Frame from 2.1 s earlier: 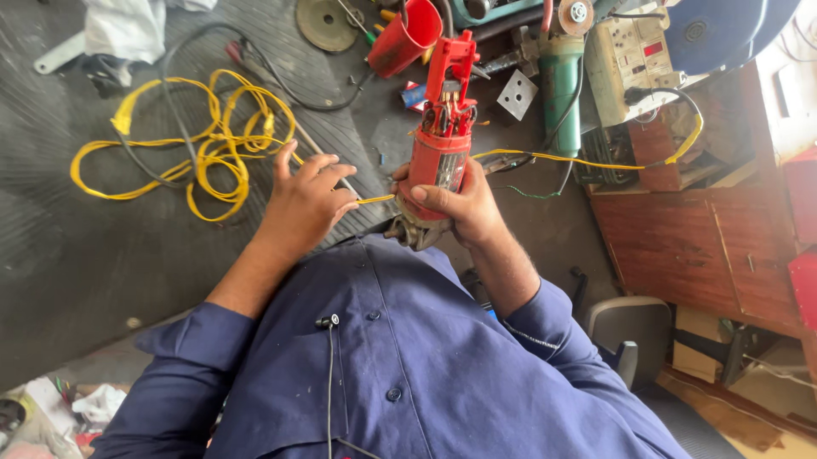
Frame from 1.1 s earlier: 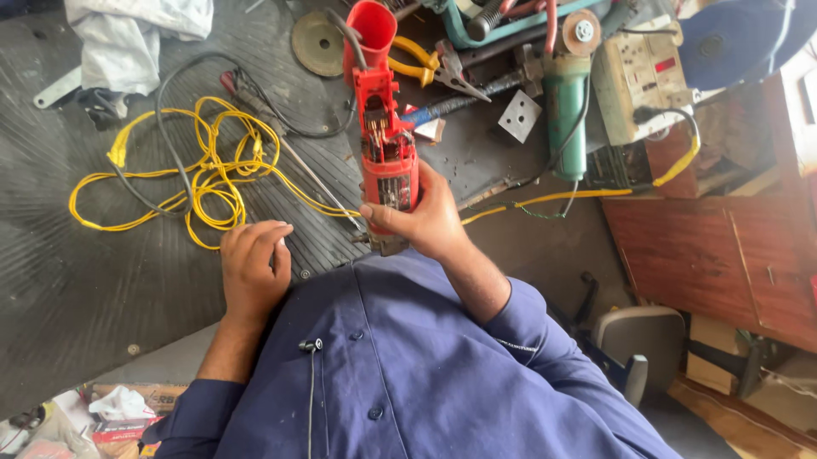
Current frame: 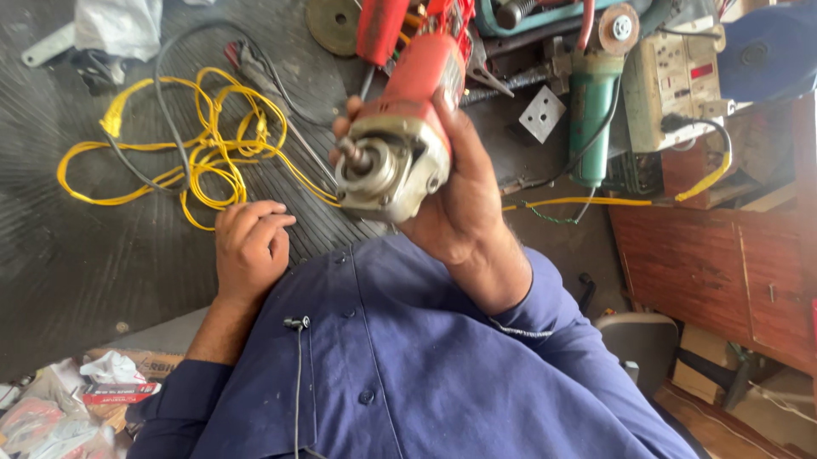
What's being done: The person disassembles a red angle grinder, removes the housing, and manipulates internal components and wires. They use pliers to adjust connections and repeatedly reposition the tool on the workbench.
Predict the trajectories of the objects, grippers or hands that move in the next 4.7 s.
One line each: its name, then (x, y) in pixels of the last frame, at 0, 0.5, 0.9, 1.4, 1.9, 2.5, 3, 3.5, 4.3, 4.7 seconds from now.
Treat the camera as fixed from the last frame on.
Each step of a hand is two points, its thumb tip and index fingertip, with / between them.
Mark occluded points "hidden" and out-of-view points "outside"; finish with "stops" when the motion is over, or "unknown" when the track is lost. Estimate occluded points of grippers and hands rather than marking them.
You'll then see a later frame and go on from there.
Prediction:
red angle grinder: (411, 102) (402, 101) (392, 118) (370, 163) (395, 150) (434, 119) (410, 124) (420, 123) (402, 158) (410, 158)
right hand: (451, 94)/(357, 108) (427, 101)/(343, 112) (396, 151)/(340, 149) (346, 207)/(354, 158) (369, 189)/(365, 158) (419, 154)/(423, 131) (401, 167)/(427, 140) (405, 159)/(431, 139) (383, 200)/(392, 149) (390, 199)/(386, 154)

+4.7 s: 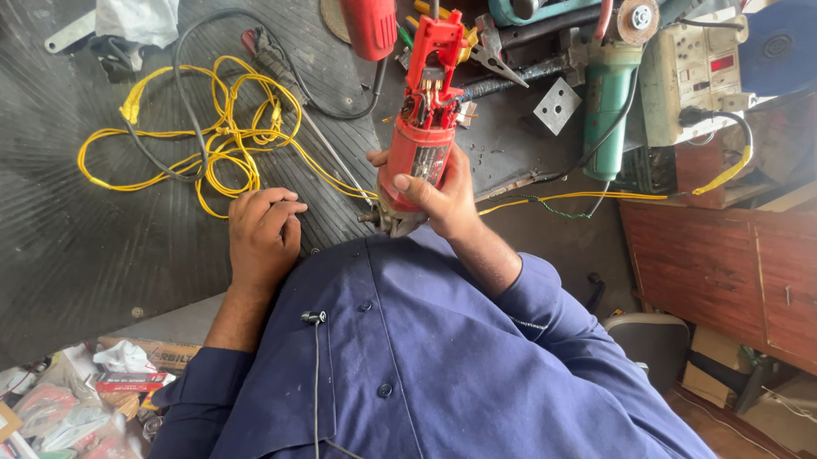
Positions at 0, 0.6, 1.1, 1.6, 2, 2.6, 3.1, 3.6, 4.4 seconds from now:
red angle grinder: (420, 140) (436, 137) (394, 158) (390, 160) (380, 157) (384, 159) (393, 164) (392, 158) (397, 173)
left hand: (291, 213)/(300, 208) (404, 271)/(380, 203) (380, 258)/(376, 216) (368, 262)/(368, 221) (362, 261)/(365, 217) (370, 261)/(365, 221) (369, 261)/(366, 220) (365, 259)/(366, 199) (364, 262)/(352, 195)
right hand: (399, 181)/(397, 137) (422, 172)/(398, 145) (366, 214)/(374, 144) (364, 257)/(376, 155) (355, 260)/(364, 161) (360, 253)/(361, 179) (368, 257)/(363, 174) (368, 247)/(359, 174) (397, 223)/(351, 170)

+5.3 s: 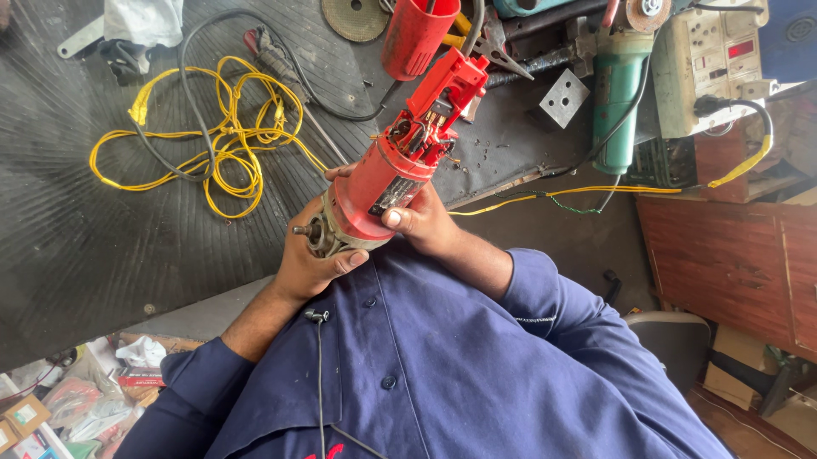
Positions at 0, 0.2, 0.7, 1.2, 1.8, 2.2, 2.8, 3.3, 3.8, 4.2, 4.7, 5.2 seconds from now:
red angle grinder: (398, 163) (390, 165) (387, 158) (387, 152) (390, 149) (392, 147) (378, 134) (387, 145) (384, 140) (401, 146) (384, 174) (378, 176)
left hand: (363, 257)/(355, 191) (353, 258)/(354, 188) (343, 251)/(355, 207) (341, 243)/(356, 199) (343, 239)/(358, 199) (345, 241)/(358, 198) (367, 220)/(316, 156) (361, 225)/(307, 166) (349, 227)/(318, 178) (338, 223)/(312, 176) (356, 251)/(348, 184) (354, 244)/(348, 185)
right hand: (389, 221)/(354, 165) (382, 224)/(364, 163) (375, 218)/(363, 184) (373, 205)/(363, 180) (375, 203)/(363, 179) (375, 204)/(364, 177) (377, 181)/(362, 161) (379, 200)/(365, 173) (381, 194)/(364, 166) (401, 191)/(368, 154) (381, 226)/(350, 157) (376, 226)/(346, 161)

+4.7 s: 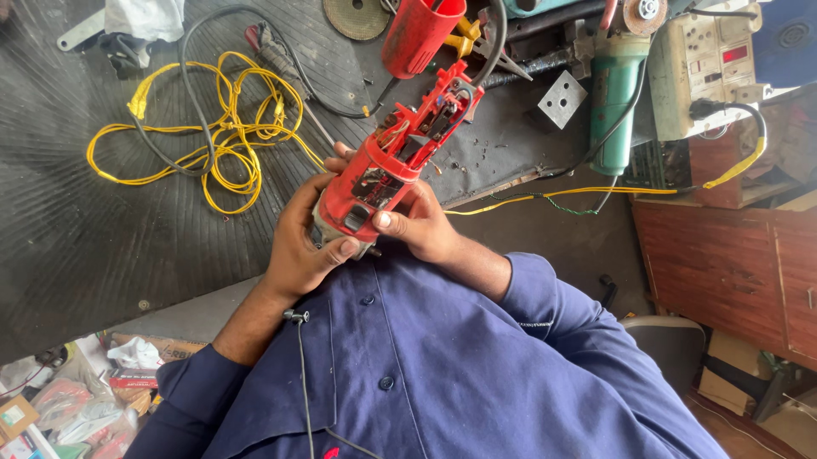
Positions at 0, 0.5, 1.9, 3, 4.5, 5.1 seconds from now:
red angle grinder: (383, 170) (377, 172) (378, 175) (365, 171) (323, 159) (330, 169)
yellow electrical cable: (234, 133) (234, 133) (234, 133) (234, 133) (234, 133) (216, 134)
left hand: (354, 246)/(346, 180) (352, 239)/(347, 181) (367, 248)/(352, 179) (342, 227)/(371, 190) (319, 232)/(359, 196) (318, 236)/(364, 200)
right hand: (380, 221)/(349, 152) (375, 220)/(345, 157) (380, 227)/(343, 155) (366, 218)/(360, 171) outside (729, 78)/(731, 86)

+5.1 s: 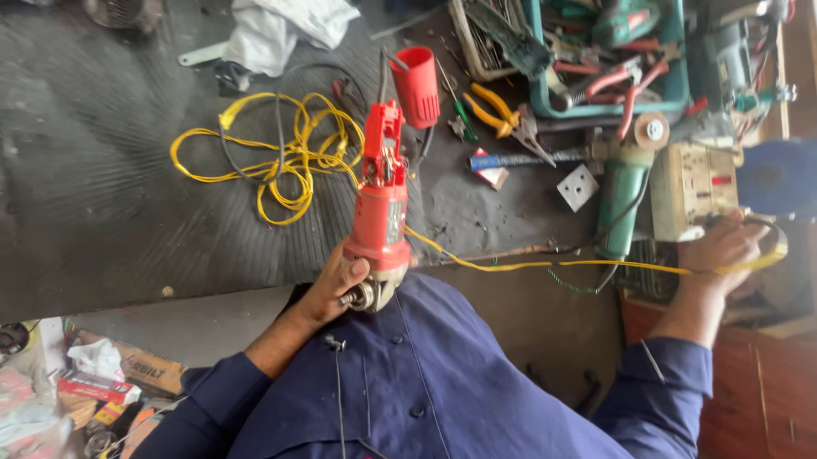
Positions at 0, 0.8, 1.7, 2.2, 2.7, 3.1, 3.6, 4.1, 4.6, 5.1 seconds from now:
red angle grinder: (379, 210) (284, 249) (230, 287) (291, 322) (312, 326) (316, 308) (293, 321) (285, 315) (283, 317) (245, 324)
left hand: (359, 267)/(399, 245) (217, 314)/(321, 288) (126, 350)/(268, 327) (229, 392)/(297, 327) (78, 426)/(200, 311) outside/(132, 437) (227, 301)/(242, 291) (232, 291)/(242, 283) (226, 304)/(217, 284) (234, 318)/(190, 215)
right hand: (733, 205)/(734, 213) (505, 151)/(529, 108) (369, 273)/(410, 238) (243, 376)/(244, 309) (293, 359)/(286, 311) (283, 359)/(306, 281) (255, 344)/(273, 306) (254, 334)/(268, 303) (252, 338)/(264, 307) (233, 345)/(263, 294)

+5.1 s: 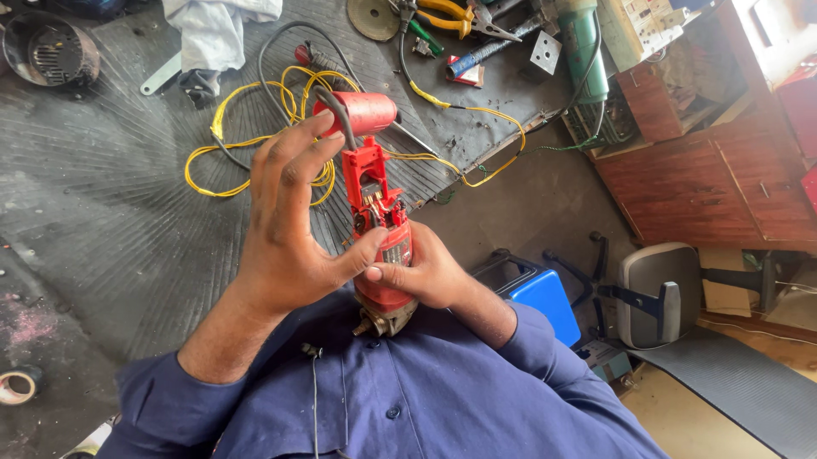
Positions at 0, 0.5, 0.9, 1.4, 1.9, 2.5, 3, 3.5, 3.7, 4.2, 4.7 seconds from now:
red angle grinder: (382, 242) (378, 242) (393, 237) (428, 175) (447, 140) (451, 127) (458, 124) (474, 122) stops
left hand: (383, 229)/(334, 142) (377, 226)/(305, 119) (345, 209)/(335, 149) (415, 160)/(408, 135) (440, 117)/(442, 102) (449, 102)/(448, 86) (458, 100)/(457, 86) (484, 98)/(484, 87) stops
right hand: (371, 273)/(361, 236) (363, 277)/(355, 249) (382, 276)/(371, 244) (413, 207)/(394, 178) (434, 169)/(412, 152) (433, 159)/(410, 145) (445, 155)/(414, 127) (471, 157)/(425, 133) (471, 158)/(425, 133) (471, 160)/(422, 131) (475, 156)/(426, 123)

